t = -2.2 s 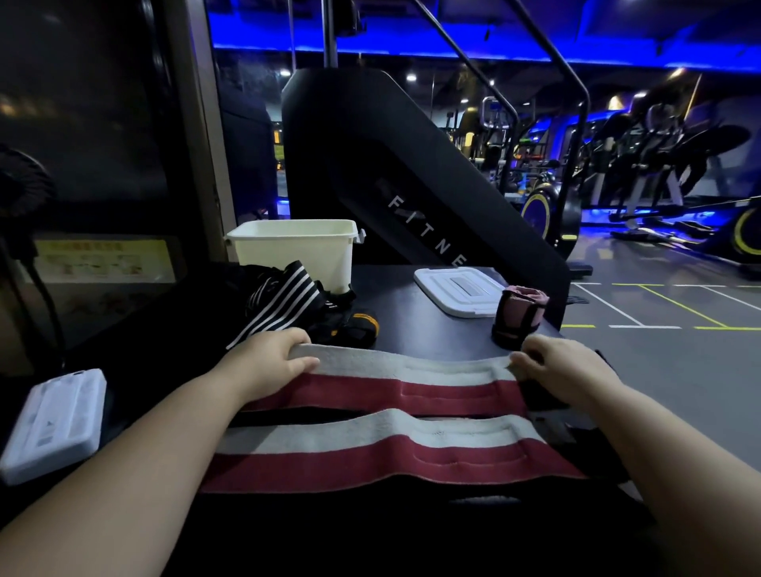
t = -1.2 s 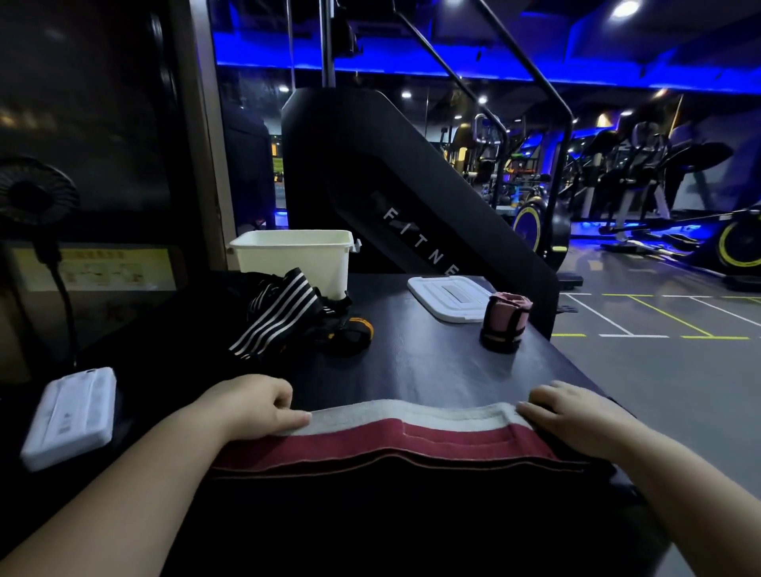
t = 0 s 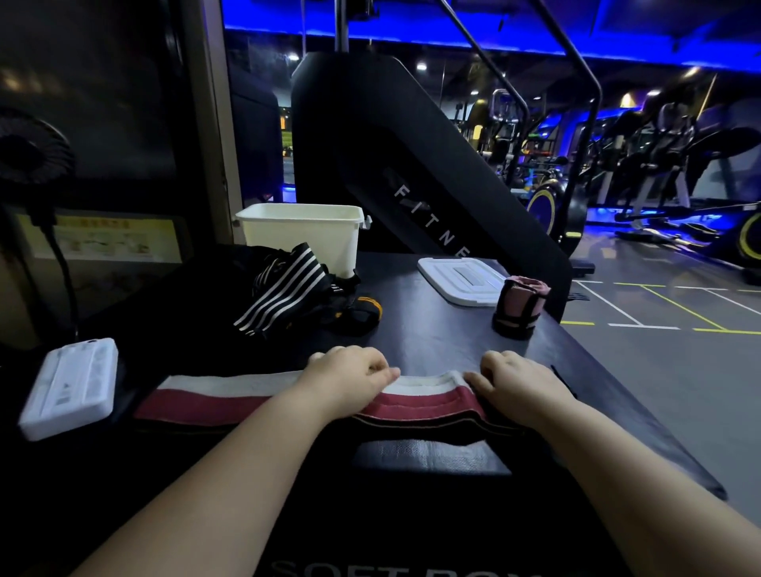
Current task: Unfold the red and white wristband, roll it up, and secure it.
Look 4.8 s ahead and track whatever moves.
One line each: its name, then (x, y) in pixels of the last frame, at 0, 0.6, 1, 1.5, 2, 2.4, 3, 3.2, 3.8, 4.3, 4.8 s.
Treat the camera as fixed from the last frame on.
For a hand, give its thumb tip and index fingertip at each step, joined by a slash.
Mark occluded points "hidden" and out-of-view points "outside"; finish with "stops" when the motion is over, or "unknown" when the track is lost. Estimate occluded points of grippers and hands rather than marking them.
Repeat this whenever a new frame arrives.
red and white wristband: (357, 400) (349, 392) (344, 391) (340, 387) (339, 388) (335, 380) (329, 378) (327, 378) (331, 380) (339, 387) (345, 395)
red and white wristband: (363, 427) hidden hidden hidden hidden hidden hidden hidden (325, 413) (330, 415) (337, 423)
left hand: (397, 366)/(387, 372) (479, 385)/(461, 386) (477, 398)/(487, 393) (532, 430)/(526, 367) (525, 425)/(524, 373) (515, 435)/(515, 373) (478, 401)/(490, 372) (477, 406)/(484, 368) (476, 410)/(438, 382) (470, 395)/(432, 379) (462, 386)/(430, 377)
right hand: (463, 367)/(487, 376) (490, 380)/(477, 339) (543, 395)/(537, 355) (541, 397)/(543, 379) (540, 402)/(530, 375) (538, 401)/(536, 389) (514, 404)/(528, 351) (506, 396)/(499, 371) (478, 392)/(502, 385) (498, 393)/(517, 386) (504, 384)/(504, 382)

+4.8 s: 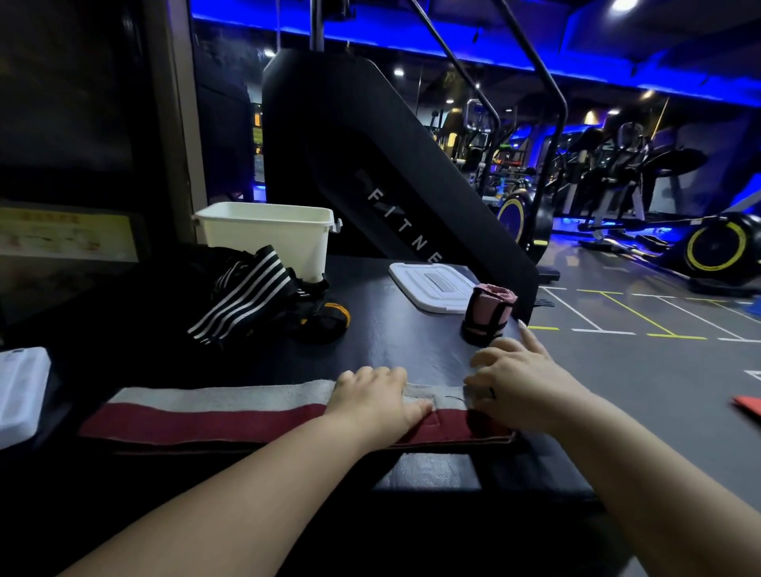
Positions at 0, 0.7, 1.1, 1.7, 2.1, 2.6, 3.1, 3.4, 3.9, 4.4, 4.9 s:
red and white wristband: (307, 408) (301, 408) (291, 414) (291, 416) (306, 421) (315, 423) (320, 423) (326, 422) (333, 425) (348, 426) (409, 421)
red and white wristband: (297, 439) (300, 445) (288, 446) (288, 449) (304, 452) (313, 456) (319, 455) (325, 454) (332, 460) (343, 462) (402, 449)
left hand: (429, 398)/(397, 387) (407, 401)/(381, 391) (383, 392)/(358, 392) (380, 392)/(367, 386) (356, 418)/(348, 367) (356, 443)/(346, 377) (347, 444)/(344, 384) (334, 415)/(345, 383) (318, 448)/(319, 384) (316, 455)/(318, 411) (384, 433)/(392, 405)
right hand: (470, 395)/(471, 392) (431, 400)/(450, 393) (437, 399)/(467, 395) (402, 413)/(403, 379) (408, 443)/(401, 386) (412, 439)/(403, 384) (400, 417)/(399, 391) (361, 419)/(388, 402) (373, 424)/(405, 405) (356, 418)/(396, 402) (428, 417)/(430, 394)

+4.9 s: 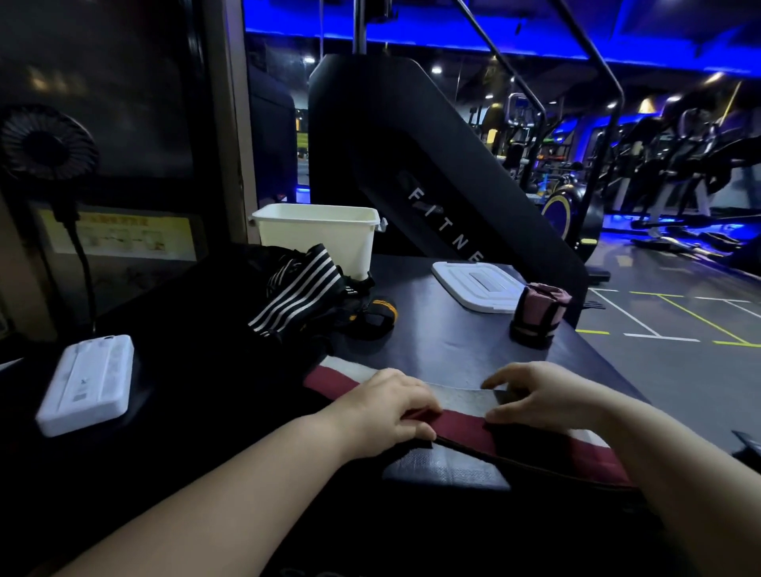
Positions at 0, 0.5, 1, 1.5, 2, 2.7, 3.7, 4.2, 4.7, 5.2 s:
red and white wristband: (461, 419) (508, 417) (511, 408) (501, 406) (474, 400) (459, 375) (445, 362) (446, 357) (453, 366) (449, 368)
red and white wristband: (454, 446) (492, 436) (484, 424) (476, 417) (448, 406) (433, 381) (425, 370) (424, 361) (425, 368) (423, 370)
left hand: (437, 428)/(444, 402) (462, 401)/(468, 381) (477, 381)/(463, 378) (472, 376)/(467, 353) (448, 344)/(438, 343) (433, 332)/(429, 314) (444, 357)/(443, 328) (446, 384)/(452, 376) (431, 417)/(464, 426) (477, 420)/(473, 433)
right hand: (482, 416)/(482, 393) (514, 423)/(546, 422) (489, 389)/(536, 397) (497, 370)/(524, 388) (472, 347)/(477, 354) (437, 341)/(474, 335) (448, 357)/(455, 349) (469, 412)/(479, 388) (508, 430)/(496, 443) (486, 446)/(511, 421)

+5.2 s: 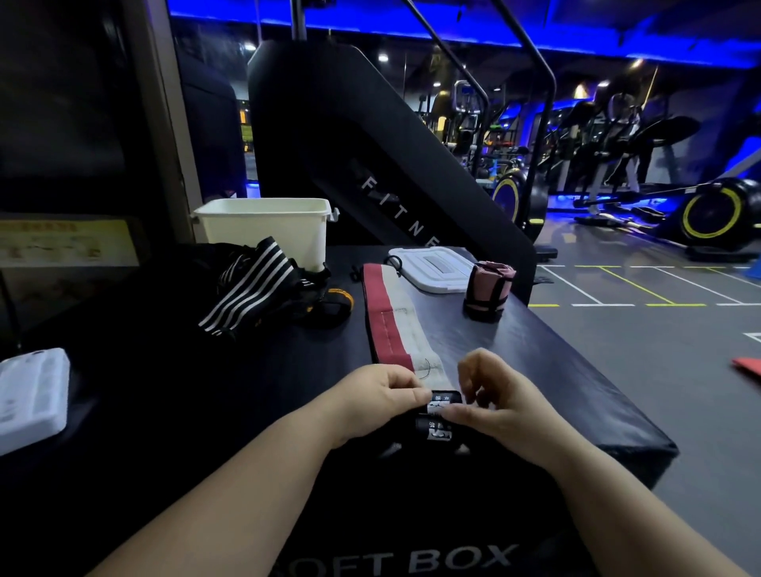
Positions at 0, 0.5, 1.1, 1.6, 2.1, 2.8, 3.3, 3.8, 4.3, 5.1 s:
left hand: (432, 392)/(429, 404) (432, 397)/(430, 406) (427, 390)/(426, 401) (438, 394)/(428, 408) (426, 391)/(424, 409) (431, 417)/(426, 392) (426, 389)/(417, 385) (429, 413)/(422, 385) (419, 385)/(410, 388) (410, 359)/(403, 357)
right hand: (439, 414)/(461, 388) (443, 463)/(440, 410) (439, 423)/(450, 410) (433, 402)/(443, 389) (427, 418)/(423, 397) (431, 390)/(435, 412) (428, 421)/(426, 377) (432, 404)/(427, 377) (429, 387)/(413, 372) (424, 405)/(416, 372)

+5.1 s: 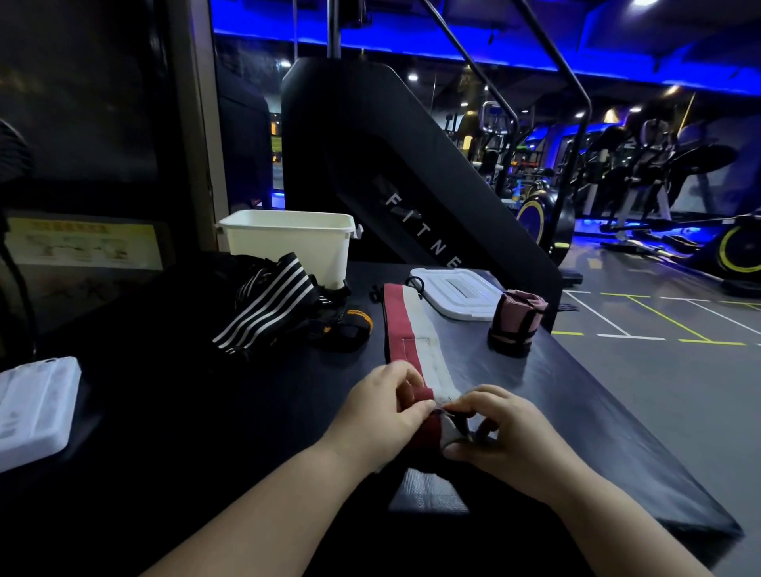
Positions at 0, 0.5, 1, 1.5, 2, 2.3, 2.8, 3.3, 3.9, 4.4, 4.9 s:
left hand: (433, 398)/(425, 395) (421, 451)/(431, 393) (428, 420)/(430, 409) (420, 401)/(428, 389) (421, 390)/(420, 397) (423, 382)/(414, 396) (420, 373)/(430, 375) (422, 404)/(426, 379) (422, 404)/(421, 377) (420, 387)/(414, 380) (420, 370)/(410, 372)
right hand: (447, 455)/(439, 415) (443, 433)/(432, 402) (445, 443)/(432, 396) (441, 418)/(429, 393) (434, 394)/(449, 414) (436, 393)/(441, 389) (433, 380)/(441, 385) (441, 405)/(441, 385) (441, 414)/(434, 381) (440, 402)/(436, 374) (445, 378)/(437, 385)

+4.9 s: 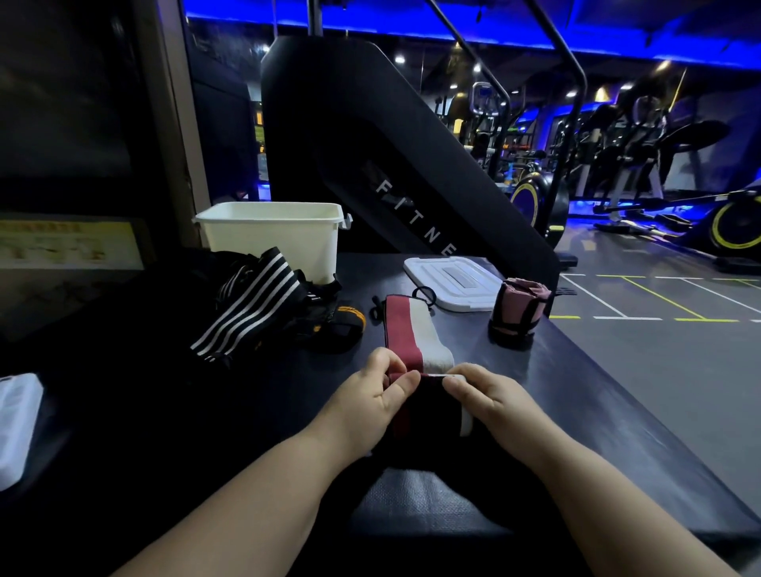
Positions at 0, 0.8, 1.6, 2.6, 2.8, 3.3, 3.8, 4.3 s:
red and white wristband: (422, 375) (422, 382) (422, 377) (421, 367) (419, 356) stops
left hand: (418, 372)/(407, 374) (423, 428)/(423, 363) (418, 427)/(430, 359) (442, 398)/(427, 372) (437, 376)/(401, 386) (425, 340)/(410, 348) (417, 325)/(409, 337) (411, 335)/(412, 334)
right hand: (446, 380)/(437, 387) (442, 366)/(461, 373) (426, 362)/(422, 337) (434, 333)/(425, 349) (428, 356)/(422, 355) (420, 326)/(428, 346) (428, 363)/(424, 340) (426, 338)/(421, 342)

